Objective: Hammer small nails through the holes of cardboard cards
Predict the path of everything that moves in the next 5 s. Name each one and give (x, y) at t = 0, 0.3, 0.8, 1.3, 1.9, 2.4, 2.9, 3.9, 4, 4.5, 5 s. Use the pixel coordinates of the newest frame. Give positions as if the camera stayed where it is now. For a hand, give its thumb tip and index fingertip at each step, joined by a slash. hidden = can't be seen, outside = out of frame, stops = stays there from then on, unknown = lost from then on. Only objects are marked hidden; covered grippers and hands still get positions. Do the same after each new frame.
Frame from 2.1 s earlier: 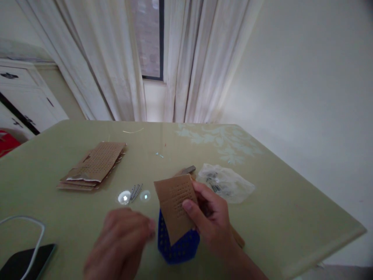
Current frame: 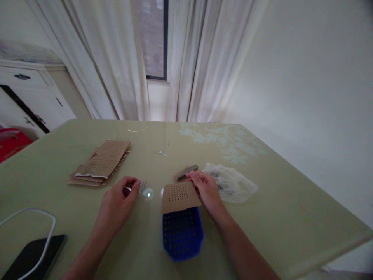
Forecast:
wooden-handled hammer: (198, 182) (198, 182) (198, 182) (198, 182) (198, 182) (198, 182) (198, 182) (199, 185) (199, 185) (211, 194) (208, 203)
small steel nail: hidden hidden (134, 187) (159, 197) (163, 198) (164, 196) (165, 196) (168, 194) (169, 194) (175, 192) (177, 190)
left hand: (142, 181)/(140, 186) (134, 186)/(131, 192) (134, 185)/(132, 190) (160, 194)/(162, 196) (163, 196)/(167, 198) (163, 196)/(165, 199) (164, 194)/(166, 198) (165, 194)/(168, 198) (165, 194)/(169, 199) (168, 195)/(174, 198) (167, 196)/(175, 197)
right hand: (190, 171)/(185, 178) (194, 171)/(193, 176) (195, 184)/(195, 181) (197, 173)/(196, 178) (180, 186)/(186, 188) (180, 184)/(185, 186) (180, 184)/(182, 185) (194, 181)/(196, 180) (194, 183)/(196, 182) (204, 185)/(201, 188) (199, 197)/(194, 196)

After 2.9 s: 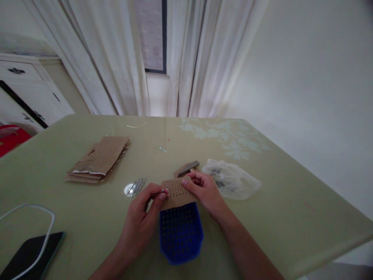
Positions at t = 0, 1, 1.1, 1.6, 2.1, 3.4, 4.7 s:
wooden-handled hammer: (199, 180) (200, 181) (200, 181) (213, 193) (209, 205) (200, 207) (218, 192)
small steel nail: (166, 192) (169, 191) (169, 191) (176, 189) (178, 187) hidden (167, 206)
left hand: (164, 192)/(166, 195) (164, 191)/(168, 196) (164, 192)/(169, 197) (167, 193)/(174, 195) (167, 193)/(175, 194) (170, 202)/(174, 186) (131, 183)/(130, 187)
right hand: (180, 181)/(182, 182) (195, 178)/(197, 176) (195, 179)/(197, 179) (205, 182)/(202, 186) (200, 195)/(195, 194) (195, 196)/(192, 197) (208, 168)/(201, 166)

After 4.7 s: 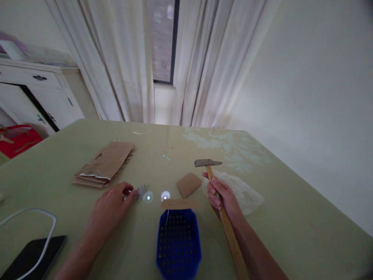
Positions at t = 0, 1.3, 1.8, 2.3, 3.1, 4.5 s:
wooden-handled hammer: (220, 204) (212, 211) (209, 213) stops
small steel nail: hidden (134, 187) (167, 203) stops
left hand: (134, 189)/(132, 193) (132, 188)/(132, 191) (166, 204)/(168, 206) stops
right hand: (210, 179)/(203, 177) (197, 188)/(195, 185) (188, 210)/(191, 187) (185, 212)/(190, 186) stops

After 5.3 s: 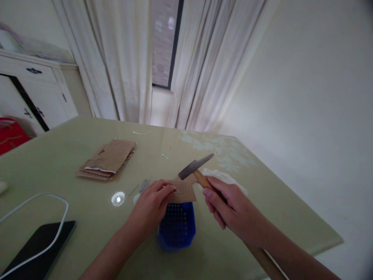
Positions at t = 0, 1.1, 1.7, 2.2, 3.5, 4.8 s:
wooden-handled hammer: (219, 199) (211, 210) (204, 213) (207, 196) (199, 203) (201, 203)
small steel nail: (133, 190) (133, 190) (133, 190) (133, 190) (170, 193) (173, 195)
left hand: (171, 191)/(177, 191) (172, 195)/(178, 192) (171, 199)/(176, 186) (173, 200)/(174, 184) (168, 192)/(170, 194) (170, 195)/(174, 195)
right hand: (200, 192)/(204, 205) (192, 201)/(194, 210) (188, 205)/(187, 214) (197, 170)/(190, 171) (184, 187)/(180, 183) (188, 182)/(185, 185)

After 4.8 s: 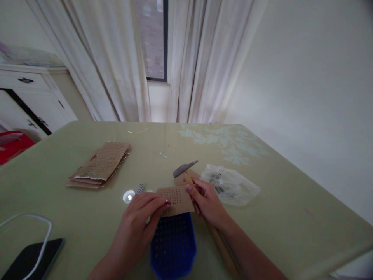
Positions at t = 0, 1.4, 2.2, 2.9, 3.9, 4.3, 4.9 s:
wooden-handled hammer: (202, 208) (209, 233) (202, 235) (209, 198) (208, 205) stops
small steel nail: hidden hidden hidden hidden (137, 191) (158, 194) (168, 198)
left hand: (164, 203)/(169, 203) (167, 202)/(176, 206) (170, 208)/(174, 193) (147, 186)/(152, 183) (135, 190)/(136, 194) (155, 192)/(158, 193) (166, 199)/(170, 201)
right hand: (185, 185)/(184, 188) (184, 219)/(190, 233) (180, 224)/(182, 233) (196, 175)/(188, 173) (197, 179)/(188, 178) stops

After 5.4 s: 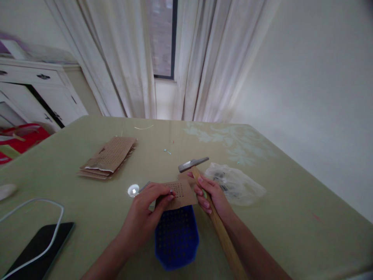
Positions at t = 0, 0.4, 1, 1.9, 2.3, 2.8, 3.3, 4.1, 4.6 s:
wooden-handled hammer: (209, 203) (219, 215) (214, 217) (206, 226) (219, 205) (213, 200) (212, 203) (206, 210) (203, 211)
small steel nail: hidden hidden hidden hidden hidden hidden (147, 191) (171, 190) (172, 191)
left hand: (171, 194)/(174, 196) (173, 195)/(178, 196) (173, 194)/(181, 196) (175, 202)/(179, 183) (174, 200)/(177, 180) (149, 191)/(150, 191) (145, 191)/(144, 196) (171, 192)/(172, 192) (171, 195)/(170, 192)
right hand: (197, 177)/(189, 174) (198, 198)/(209, 219) (193, 208)/(203, 229) (186, 214)/(187, 226) (195, 185)/(201, 199) (200, 175)/(192, 174) (199, 176)/(190, 175) (185, 190)/(185, 181) (181, 193)/(183, 184)

